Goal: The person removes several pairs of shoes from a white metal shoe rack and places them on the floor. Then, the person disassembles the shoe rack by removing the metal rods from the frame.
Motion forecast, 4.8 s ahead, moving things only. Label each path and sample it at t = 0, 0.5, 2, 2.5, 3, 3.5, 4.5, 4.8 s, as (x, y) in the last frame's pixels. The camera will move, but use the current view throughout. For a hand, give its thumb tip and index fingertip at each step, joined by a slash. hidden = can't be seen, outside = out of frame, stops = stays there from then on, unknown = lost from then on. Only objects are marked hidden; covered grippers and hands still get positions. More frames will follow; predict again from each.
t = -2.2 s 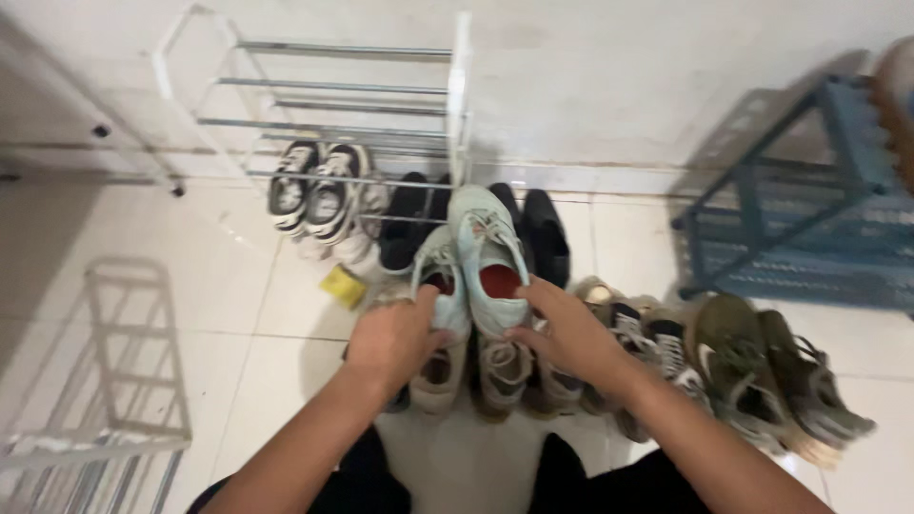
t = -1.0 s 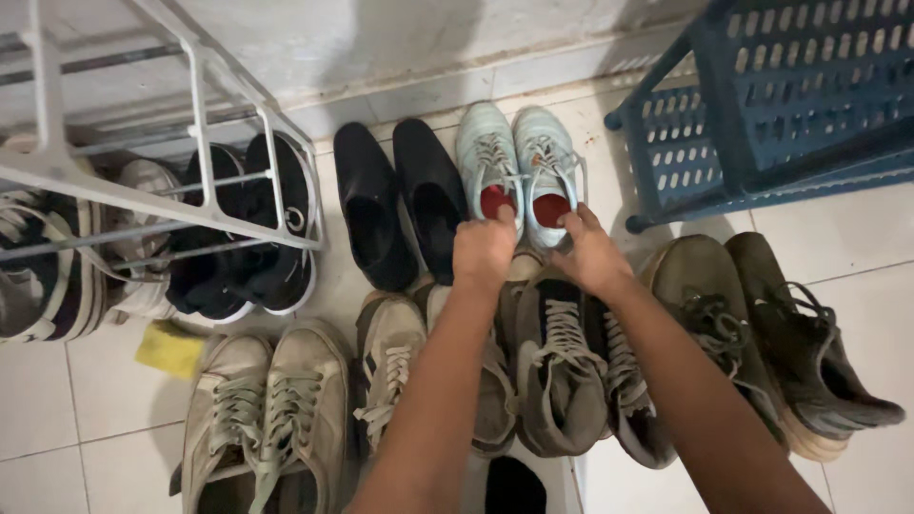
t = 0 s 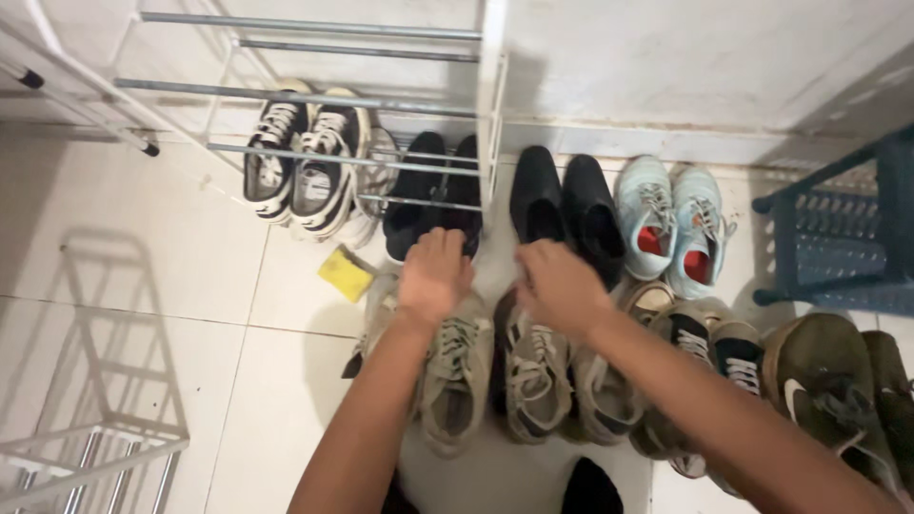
black sneaker with white sole: (414, 197) (414, 197) (409, 206) (406, 214) (405, 223) (405, 242) (417, 310) (515, 314)
black sneaker with white sole: (463, 193) (463, 193) (456, 205) (452, 219) (456, 231) (448, 250) (512, 344) (661, 334)
left hand: (467, 263)/(458, 245) (419, 270)/(405, 228) (428, 272)/(423, 259) (428, 276)/(424, 249) (421, 280)/(413, 260) (427, 287)/(415, 265) (436, 317)/(406, 295) (515, 358)/(496, 316)
right hand: (521, 283)/(519, 256) (448, 266)/(457, 228) (458, 276)/(468, 253) (458, 258)/(472, 239) (461, 263)/(483, 252) (436, 268)/(465, 258) (495, 313)/(530, 286) (639, 291)/(688, 261)

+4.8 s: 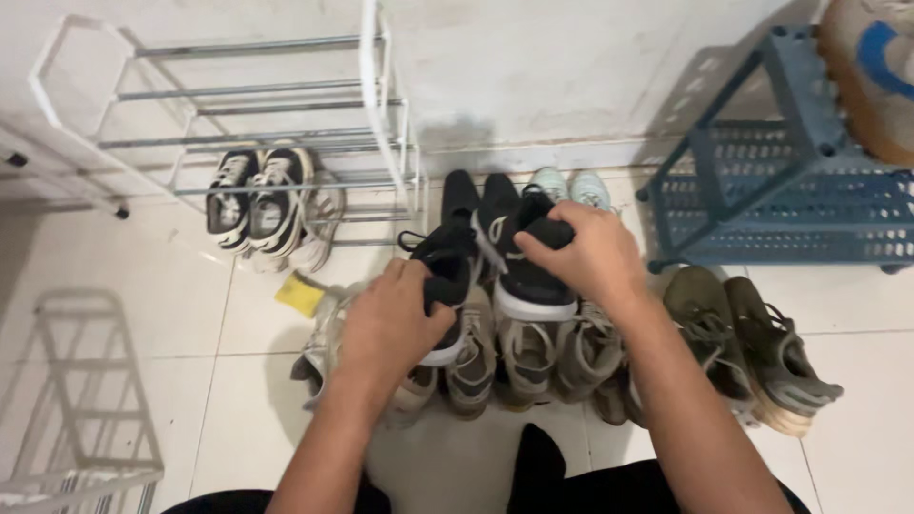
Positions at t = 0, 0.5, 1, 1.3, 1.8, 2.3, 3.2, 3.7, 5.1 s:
black sneaker with white sole: (446, 286) (524, 179) (555, 171) (557, 180) (548, 205) stops
black sneaker with white sole: (526, 257) (601, 186) (602, 180) (601, 182) (612, 203) (619, 226) stops
black and cream laced sneaker: (233, 197) (233, 197) (233, 197) (233, 197) (233, 197) (233, 197) (253, 244) (307, 272) (464, 193)
black and cream laced sneaker: (280, 198) (280, 198) (280, 198) (280, 198) (280, 198) (280, 198) (302, 242) (383, 266) (506, 187)
left hand: (440, 305)/(423, 278) (530, 228)/(522, 209) (568, 220)/(563, 198) (550, 229)/(540, 187) (401, 273)/(388, 254) (334, 300)/(304, 279) (285, 288)/(265, 273) (346, 327)/(321, 312) (489, 248)/(470, 214)
right hand: (519, 240)/(552, 218) (583, 214)/(608, 196) (580, 225)/(599, 209) (588, 217)/(612, 196) (595, 245)/(616, 213) (441, 265)/(437, 233) (327, 294)/(337, 269) (423, 313)/(429, 287) (508, 233)/(525, 198)

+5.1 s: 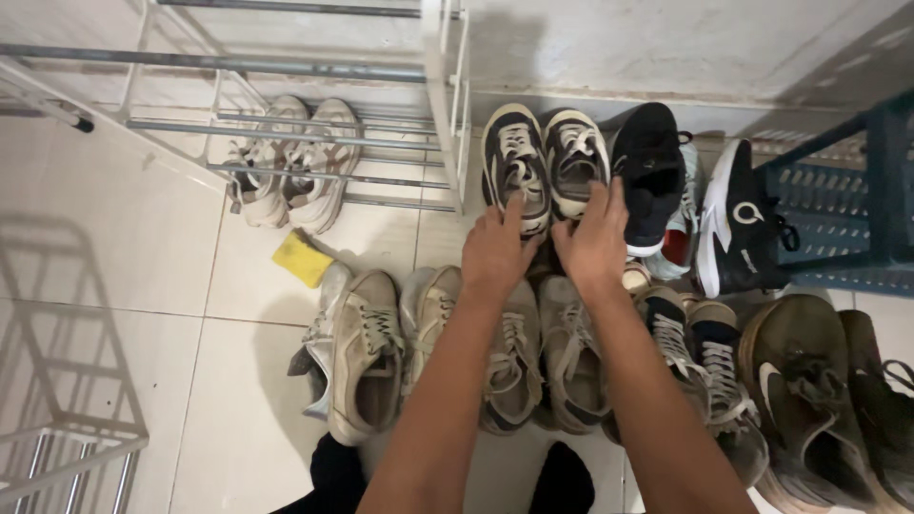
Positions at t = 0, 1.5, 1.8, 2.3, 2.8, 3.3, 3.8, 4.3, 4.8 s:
black and cream laced sneaker: (516, 168) (479, 212) stops
black and cream laced sneaker: (576, 166) (563, 204) stops
off-white sneaker with tan stripes: (266, 161) (255, 220) (267, 247) (269, 292) (390, 325) (548, 301) (534, 322) (547, 383) (547, 383)
off-white sneaker with tan stripes: (323, 166) (304, 218) (324, 246) (363, 278) (491, 311) (620, 304) (594, 318) (595, 373) (595, 373)
white shoe rack with metal rods: (271, 93) (271, 93) (271, 93) (271, 93) (271, 93) (271, 93) (271, 93) (271, 93) (329, 132)
left hand: (536, 242)/(517, 195) (279, 256)/(259, 251) (295, 285)/(278, 281) (287, 322)/(270, 316) (388, 343)/(365, 326) (560, 321)/(537, 307) (553, 350)/(542, 335) (407, 279)/(376, 250) (170, 166)/(47, 151)
right hand: (564, 225)/(597, 182) (322, 269)/(335, 243) (356, 293)/(367, 269) (418, 311)/(427, 283) (527, 333)/(543, 298) (616, 331)/(638, 311) (590, 352)/(602, 322) (510, 233)/(555, 194) (483, 143)/(492, 133)

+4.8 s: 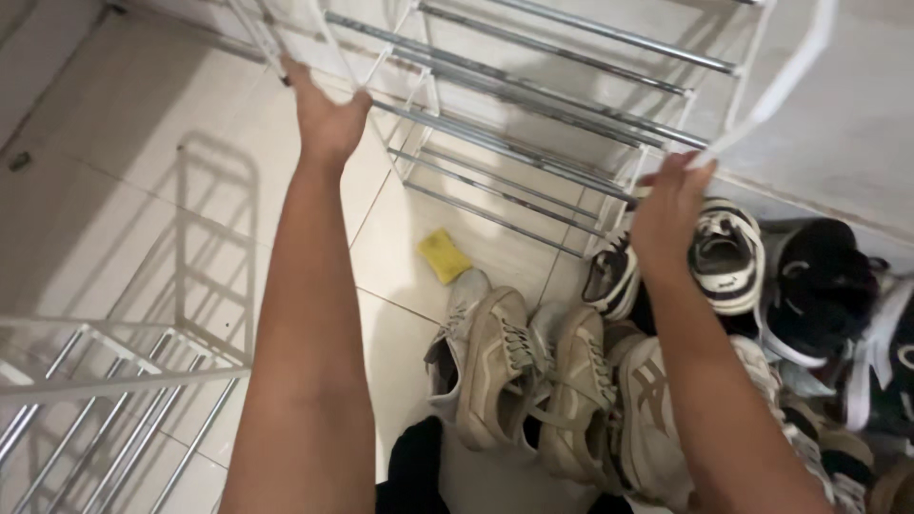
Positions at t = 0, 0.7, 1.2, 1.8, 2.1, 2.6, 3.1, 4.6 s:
white shoe rack with metal rods: (521, 107) (479, 144) (347, 250) outside outside outside outside outside
gray metal rod: (514, 81) (476, 141) (407, 197) (166, 433) outside outside outside outside
left hand: (370, 94)/(287, 48) (312, 176)/(254, 150) (223, 305)/(146, 281) outside outside outside outside outside
right hand: (675, 161)/(679, 156) (671, 154)/(672, 157) (646, 110)/(639, 114) (501, 154)/(491, 152) (365, 275)/(357, 267) (337, 317)/(337, 311) (301, 375)/(333, 333) outside

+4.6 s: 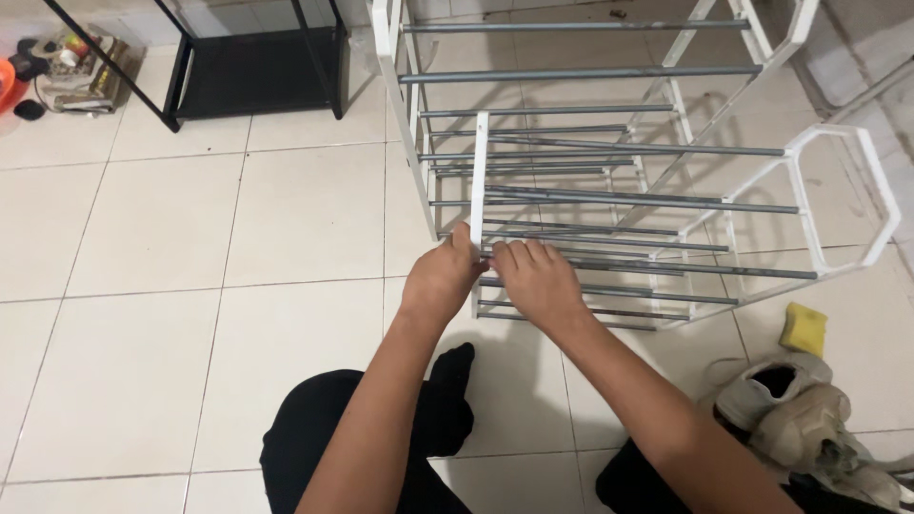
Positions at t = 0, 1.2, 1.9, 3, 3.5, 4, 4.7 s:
white shoe rack with metal rods: (636, 228) (657, 221) (630, 220) (530, 209) (529, 205) (528, 202) (522, 198)
gray metal rod: (646, 266) (666, 264) (644, 259) (549, 251) (544, 271) (544, 280) (543, 269)
left hand: (485, 266)/(461, 245) (485, 255)/(474, 221) (484, 257)/(465, 208) (730, 269)/(720, 261) (730, 270)/(712, 267) (717, 271)/(717, 265) (732, 272)/(699, 269)
right hand: (493, 265)/(500, 251) (493, 271)/(509, 279) (673, 285)/(696, 249) (754, 274)/(778, 269) (752, 273)/(753, 274) (747, 271)/(756, 264) (742, 264)/(754, 272)

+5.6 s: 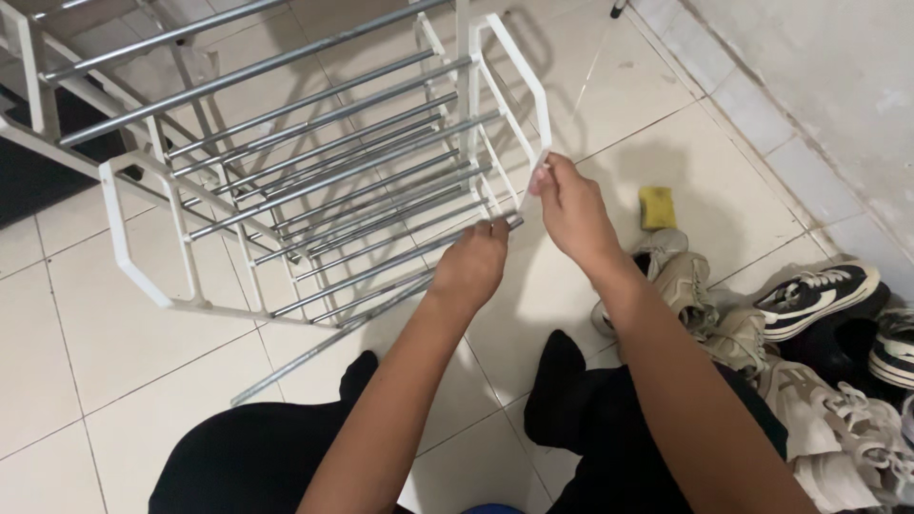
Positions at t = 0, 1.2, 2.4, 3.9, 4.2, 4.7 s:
white shoe rack with metal rods: (340, 186) (342, 186) (342, 186) (429, 235) (434, 236) (433, 229)
gray metal rod: (378, 310) (562, 267) (563, 272) (483, 290) stops
left hand: (495, 245)/(496, 227) (488, 304)/(464, 303) (511, 307)/(509, 295) (218, 237)/(225, 248) (220, 244)/(230, 254) (235, 252)/(230, 251)
right hand: (540, 173)/(542, 166) (563, 262)/(584, 237) (549, 292)/(554, 285) (292, 251)/(281, 230) (273, 255)/(291, 244) (262, 262)/(246, 240)

